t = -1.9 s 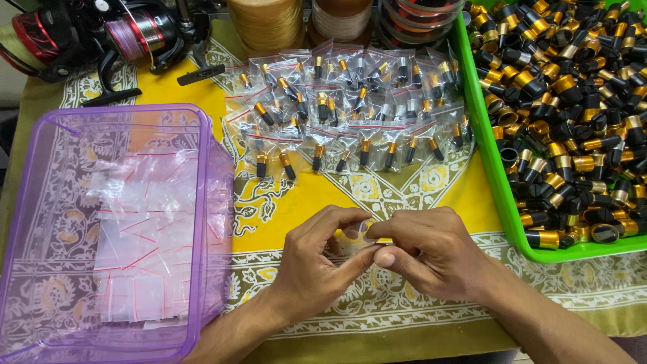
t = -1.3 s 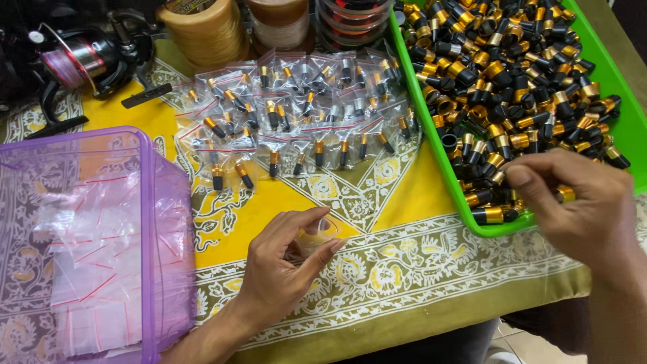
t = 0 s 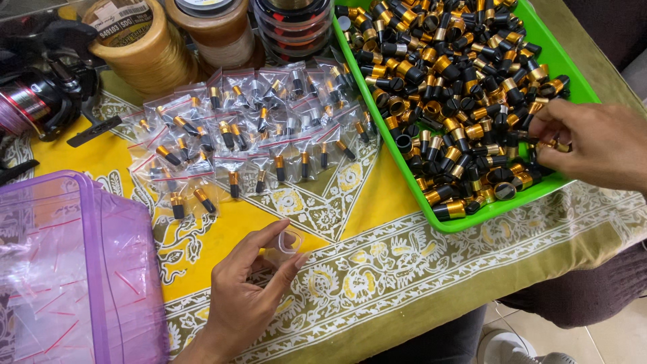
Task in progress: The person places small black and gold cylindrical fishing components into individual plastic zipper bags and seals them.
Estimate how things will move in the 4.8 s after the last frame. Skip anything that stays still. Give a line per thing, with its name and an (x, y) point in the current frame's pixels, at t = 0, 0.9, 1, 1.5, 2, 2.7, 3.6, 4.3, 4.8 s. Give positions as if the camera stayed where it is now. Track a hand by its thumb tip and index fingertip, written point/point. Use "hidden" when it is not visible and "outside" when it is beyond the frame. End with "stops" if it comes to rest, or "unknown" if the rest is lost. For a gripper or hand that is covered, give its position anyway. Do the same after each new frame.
small clear zipper bag: (284, 248) (283, 241) (277, 243) (275, 240) (284, 239) (289, 245) (292, 255) (295, 232) (294, 225)
black and gold cylindrical component: hidden (289, 233) (274, 248) (278, 246) (284, 247) (289, 251) (294, 262) (296, 238) (298, 231)
left hand: (302, 261)/(288, 223) (293, 255)/(278, 220) (289, 252)/(273, 218) (290, 255)/(272, 215) (270, 241)/(278, 229) (266, 239)/(271, 235) (265, 243)/(272, 240) (274, 246)/(273, 217) (288, 250)/(283, 223)
right hand: (535, 151)/(535, 135) (283, 245)/(274, 228) (276, 243)/(270, 224) (274, 243)/(269, 236) (286, 238)/(284, 222) (287, 239)/(290, 234) (279, 242)/(286, 240) (288, 223)/(291, 222) (291, 211)/(288, 207)

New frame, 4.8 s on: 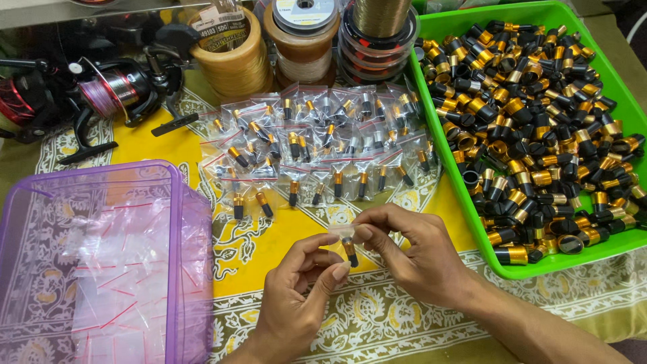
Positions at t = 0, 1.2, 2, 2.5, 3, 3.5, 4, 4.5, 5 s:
small clear zipper bag: (347, 245) (373, 169) (364, 151) stops
black and gold cylindrical component: (350, 252) (375, 176) (366, 155) stops
small clear zipper bag: hidden hidden hidden hidden hidden hidden hidden (352, 307) (350, 238)
left hand: (345, 270)/(340, 241) (348, 277)/(349, 259) (362, 315)/(358, 312) unknown
right hand: (358, 234)/(354, 229) (375, 156)/(373, 150) (319, 266)/(335, 264) (312, 272)/(327, 267) (317, 270)/(328, 261) (317, 270)/(328, 264) (310, 272)/(324, 267) (361, 249)/(355, 250) (356, 236)/(349, 233)

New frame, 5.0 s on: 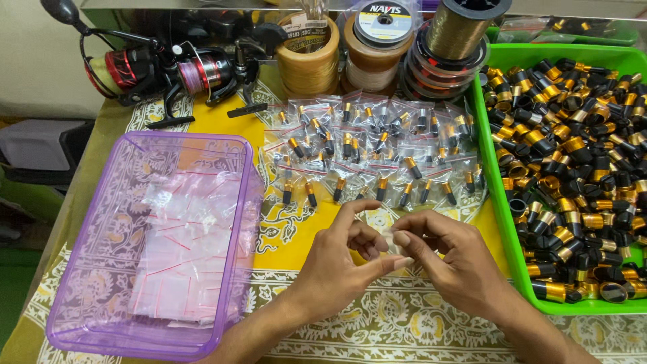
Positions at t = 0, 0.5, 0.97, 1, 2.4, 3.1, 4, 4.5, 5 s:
small clear zipper bag: (390, 241) (387, 240) (384, 243) (384, 243) (390, 241) (394, 271) (386, 268) (386, 269) (392, 271)
left hand: (404, 264)/(385, 210) (383, 245)/(383, 244) (382, 244)/(383, 245) (381, 244)/(382, 247) (378, 246)/(388, 242) (407, 286)/(405, 258) (394, 281)/(398, 260) (392, 282)/(396, 259) (399, 287)/(401, 257)
right hand: (395, 240)/(388, 237) (393, 240)/(387, 238) (393, 240)/(385, 238) (393, 240)/(387, 241) (395, 249)/(388, 247) (406, 290)/(413, 299) (567, 251)/(548, 236) outside outside

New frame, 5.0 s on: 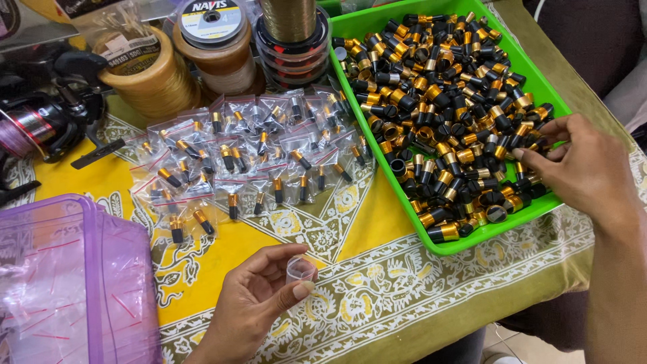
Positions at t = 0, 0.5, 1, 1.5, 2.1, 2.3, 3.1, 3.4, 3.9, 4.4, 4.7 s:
small clear zipper bag: (300, 271) (290, 269) (280, 273) (276, 268) (277, 253) (278, 254) (283, 261) (281, 263) (277, 271) (285, 253) (293, 246)
black and gold cylindrical component: hidden (452, 149) (278, 258) (277, 275) (276, 265) (279, 264) (284, 268) (283, 271) (277, 281) (288, 263) (295, 256)
left hand: (308, 286)/(307, 252) (286, 266)/(307, 258) (269, 268)/(304, 253) (259, 258)/(299, 255) (265, 250)/(275, 241) (267, 251)/(273, 243) (271, 256)/(278, 253) (270, 258)/(277, 252) (260, 257)/(269, 257) (265, 261)/(268, 243) (265, 259)/(268, 241)
right hand: (517, 153)/(546, 136) (454, 146)/(438, 154) (270, 256)/(262, 246) (275, 266)/(270, 251) (283, 250)/(285, 247) (285, 250)/(290, 247) (279, 255)/(284, 254) (277, 257)/(285, 257) (277, 258)/(287, 259) (288, 240)/(297, 246) (294, 233)/(305, 237)

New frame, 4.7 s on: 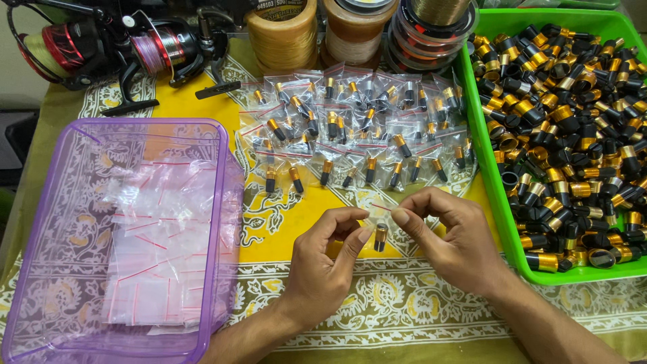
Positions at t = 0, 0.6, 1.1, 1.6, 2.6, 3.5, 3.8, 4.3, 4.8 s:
small clear zipper bag: (382, 227) (400, 186) (395, 105) (390, 118) (381, 143) stops
black and gold cylindrical component: (380, 238) (402, 197) hidden hidden (382, 147) stops
left hand: (366, 231)/(366, 215) (386, 258)/(383, 255) (382, 264)/(382, 259) (385, 266)/(383, 263) outside (108, 260)/(141, 257) (101, 260)/(129, 260) (110, 261)/(127, 265) (87, 252)/(101, 262)
right hand: (395, 216)/(401, 223) (408, 174)/(401, 161) (385, 109)/(386, 98) (362, 172)/(362, 148) (331, 242)/(336, 233) stops

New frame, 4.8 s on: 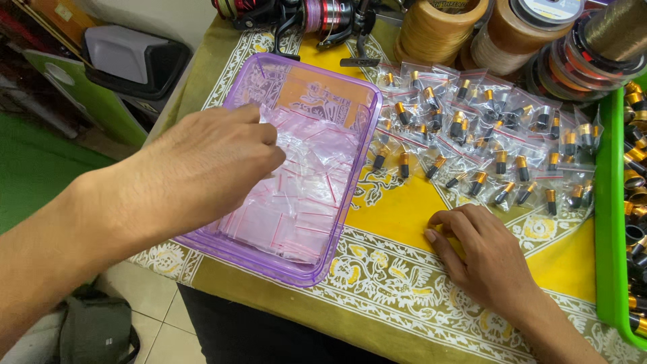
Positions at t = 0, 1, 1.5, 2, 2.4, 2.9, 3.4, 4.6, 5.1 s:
small clear zipper bag: hidden (485, 243) (478, 232) (481, 238) (479, 234) (492, 224) (471, 233) (476, 237) (467, 244)
left hand: (244, 164)/(250, 176) (474, 252)/(475, 233) (483, 240)/(468, 245) (478, 243)/(469, 259) (475, 240)/(472, 251) (478, 233)/(482, 243) (486, 252)/(486, 212) (495, 259)/(481, 222) (484, 261)/(473, 226)
right hand: (430, 234)/(435, 225) (519, 217)/(485, 216) (484, 226)/(481, 224) (487, 219)/(495, 247) (487, 227)/(479, 225) (534, 215)/(503, 201) (493, 232)/(481, 226) (484, 257)/(490, 231) outside

